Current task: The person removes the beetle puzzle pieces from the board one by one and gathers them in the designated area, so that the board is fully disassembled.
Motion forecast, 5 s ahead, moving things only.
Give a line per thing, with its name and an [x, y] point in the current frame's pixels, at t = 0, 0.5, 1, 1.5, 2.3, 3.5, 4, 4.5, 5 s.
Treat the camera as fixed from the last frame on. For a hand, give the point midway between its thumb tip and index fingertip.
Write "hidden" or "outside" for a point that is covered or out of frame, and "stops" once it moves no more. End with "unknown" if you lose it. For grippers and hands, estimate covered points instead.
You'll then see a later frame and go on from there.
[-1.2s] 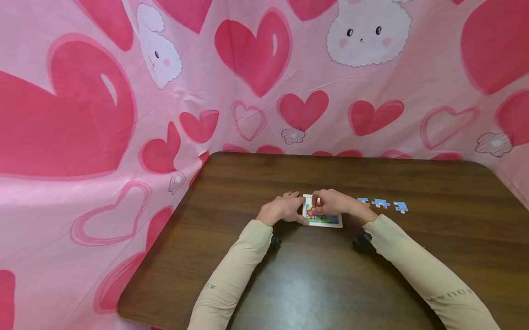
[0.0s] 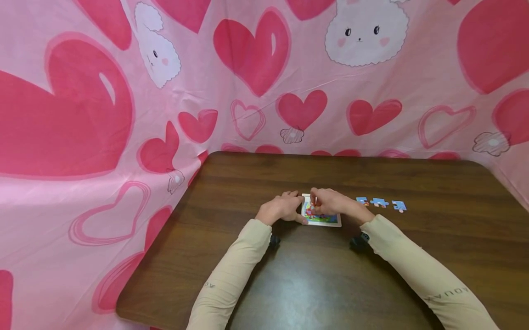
red and yellow edge puzzle piece: [309, 207] [309, 206] [312, 205] [327, 203] [348, 204] [365, 213] stops
right hand: [314, 209] [313, 211] [315, 211] [328, 207] [351, 208] [370, 214] [366, 210] [348, 204] [330, 204]

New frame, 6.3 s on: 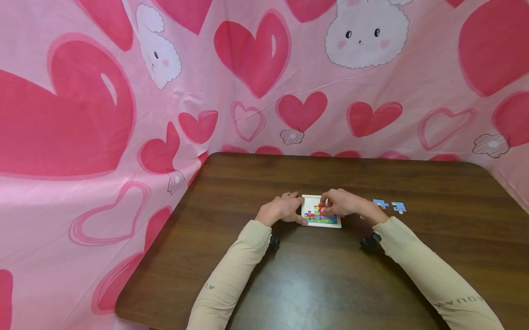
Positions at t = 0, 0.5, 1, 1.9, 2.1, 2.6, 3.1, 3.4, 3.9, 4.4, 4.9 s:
red and yellow cross-shaped puzzle piece: [319, 209] [319, 209] [319, 208] [319, 207] [319, 207] [320, 205] [317, 205] [321, 202] [332, 202] [342, 206] [358, 205]
right hand: [323, 213] [323, 212] [323, 211] [323, 210] [323, 210] [323, 209] [320, 208] [323, 205] [335, 205] [346, 209] [362, 207]

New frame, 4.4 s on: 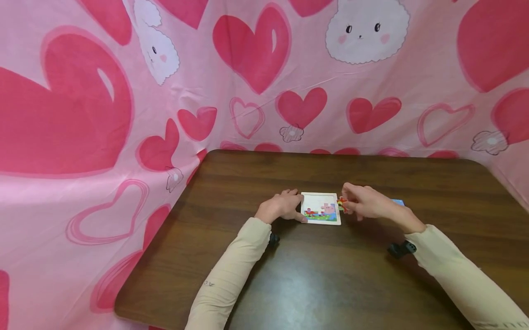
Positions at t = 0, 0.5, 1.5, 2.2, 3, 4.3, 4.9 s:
red and yellow cross-shaped puzzle piece: [342, 204] [358, 202] [380, 208] [384, 215] [385, 218] [385, 218] hidden
right hand: [347, 206] [362, 204] [385, 209] [386, 213] [377, 209] [345, 209] [336, 213]

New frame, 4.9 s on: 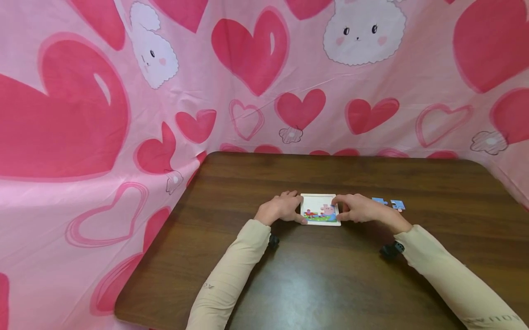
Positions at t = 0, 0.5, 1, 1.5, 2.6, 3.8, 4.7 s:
pink puzzle piece: [328, 209] [328, 209] [328, 209] [329, 207] [328, 209] [354, 208] [374, 209]
right hand: [335, 214] [334, 214] [334, 213] [334, 212] [332, 211] [360, 213] [380, 212]

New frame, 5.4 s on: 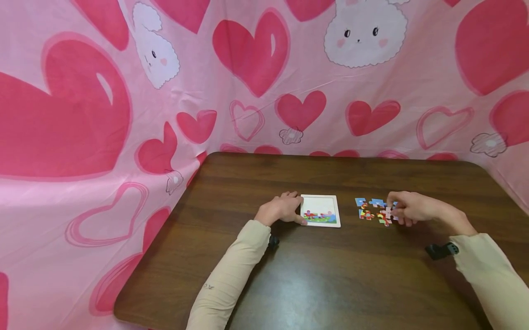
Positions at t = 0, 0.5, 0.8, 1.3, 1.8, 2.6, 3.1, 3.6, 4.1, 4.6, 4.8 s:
pink puzzle piece: [390, 213] [398, 219] [400, 219] stops
right hand: [394, 213] [404, 220] [406, 221] [405, 222] [405, 221] [390, 215] [369, 212] [351, 212] [336, 213] [322, 216] [319, 216]

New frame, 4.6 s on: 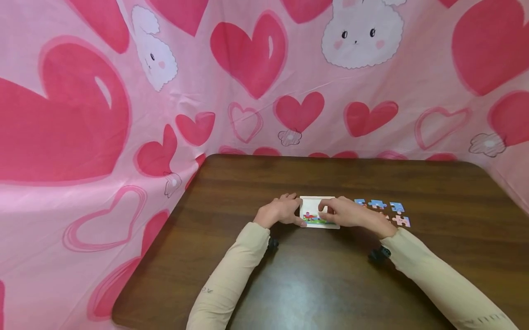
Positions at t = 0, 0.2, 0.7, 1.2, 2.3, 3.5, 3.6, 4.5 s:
green and red corner puzzle piece: [308, 218] [308, 218] [308, 218] [309, 218] [309, 216] [313, 216] [316, 215] [342, 218]
right hand: [321, 217] [318, 217] [316, 219] [313, 221] [313, 220] [318, 216] [320, 217] [347, 220]

